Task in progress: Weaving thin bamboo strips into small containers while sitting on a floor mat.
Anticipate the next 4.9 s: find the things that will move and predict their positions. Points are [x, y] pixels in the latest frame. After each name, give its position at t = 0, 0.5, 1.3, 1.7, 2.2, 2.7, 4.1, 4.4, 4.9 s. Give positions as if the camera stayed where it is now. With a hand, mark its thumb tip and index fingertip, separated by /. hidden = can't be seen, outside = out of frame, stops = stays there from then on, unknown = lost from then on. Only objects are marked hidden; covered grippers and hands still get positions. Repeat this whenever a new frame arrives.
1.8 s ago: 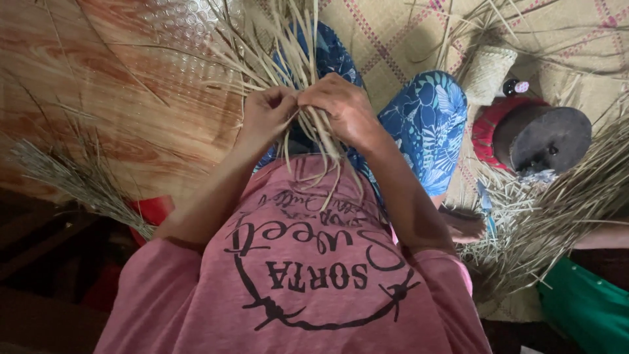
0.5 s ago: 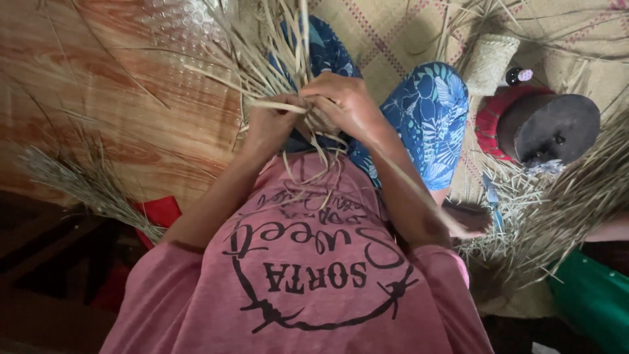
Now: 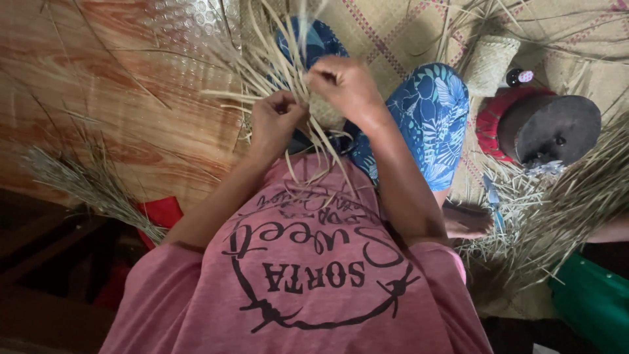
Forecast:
partly woven bamboo container with loose strips: [318, 110] [315, 112] [312, 83] [308, 82] [319, 91] [298, 88] stops
left hand: [307, 109]/[310, 108] [301, 113]/[301, 123] [298, 88]/[302, 102] [304, 94]/[300, 96] [297, 96]/[286, 71] [261, 98]/[242, 73] [283, 97]/[274, 95] [284, 94]/[274, 96] [280, 97]/[276, 104]
right hand: [307, 76]/[309, 84] [310, 139]/[305, 126] [311, 84]/[311, 80] [307, 89]/[302, 75] [270, 130]/[262, 120] [306, 102]/[305, 86] [304, 101]/[299, 90] [304, 102]/[297, 91] [303, 106]/[295, 92]

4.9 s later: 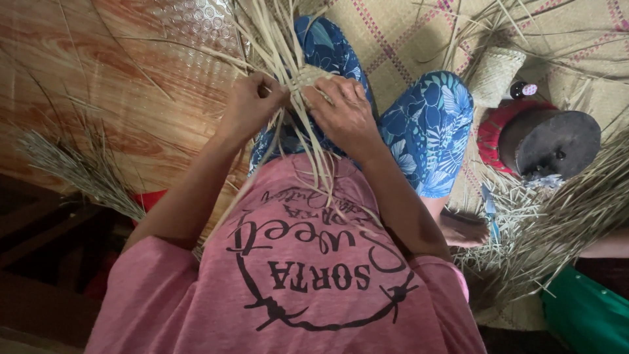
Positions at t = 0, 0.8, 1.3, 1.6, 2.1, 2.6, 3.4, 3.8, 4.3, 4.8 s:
partly woven bamboo container with loose strips: [309, 85] [305, 94] [314, 99] [315, 103] [315, 104] [317, 107] [323, 106] [330, 109] [328, 101] [321, 108]
left hand: [285, 92]/[281, 98] [285, 97]/[295, 97] [292, 96]/[296, 91] [302, 101]/[306, 102] [305, 106]/[300, 101] [309, 108]/[313, 108] [303, 101]/[307, 99] [319, 111]/[318, 113] [312, 96]/[312, 111] [323, 115]/[321, 122]
right hand: [309, 101]/[301, 87] [294, 86]/[294, 76] [299, 85]/[296, 80] [302, 91]/[298, 84] [308, 100]/[302, 97] [315, 102]/[311, 97] [311, 81]/[310, 77] [315, 90]/[316, 80] [316, 120]/[315, 112] [315, 91]/[308, 89]

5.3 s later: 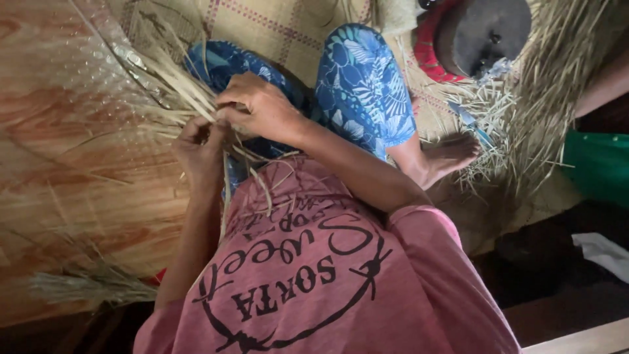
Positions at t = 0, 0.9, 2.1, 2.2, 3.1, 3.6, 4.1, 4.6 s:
partly woven bamboo container with loose strips: [232, 122] [238, 126] outside outside [84, 67] [141, 74] [135, 66] [125, 63]
finished woven bamboo container: [397, 12] [397, 12] [401, 3] [400, 4] [561, 77] hidden hidden hidden
left hand: [223, 121]/[221, 121] [214, 129]/[217, 146] outside outside/[4, 150] [46, 92]/[74, 95] [102, 90]/[115, 104] [94, 80]/[110, 88] [82, 80]/[100, 95]
right hand: [219, 113]/[220, 108] [233, 182]/[236, 167] [389, 30]/[426, 4] [386, 30]/[422, 11] [560, 91]/[582, 89] [428, 121]/[427, 120] [408, 135]/[408, 121] [487, 128]/[486, 128]

